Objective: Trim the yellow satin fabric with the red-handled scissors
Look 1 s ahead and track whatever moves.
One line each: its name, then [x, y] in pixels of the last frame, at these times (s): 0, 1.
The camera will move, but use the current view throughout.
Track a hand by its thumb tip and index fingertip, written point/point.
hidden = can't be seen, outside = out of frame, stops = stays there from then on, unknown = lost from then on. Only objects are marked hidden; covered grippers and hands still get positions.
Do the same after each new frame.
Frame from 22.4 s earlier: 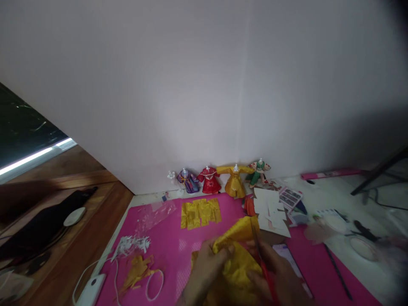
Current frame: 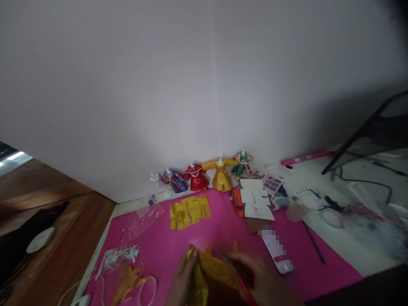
left hand: [197, 251]/[197, 253] [206, 255]/[208, 254]
right hand: [237, 285]/[222, 262] [236, 273]/[224, 252]

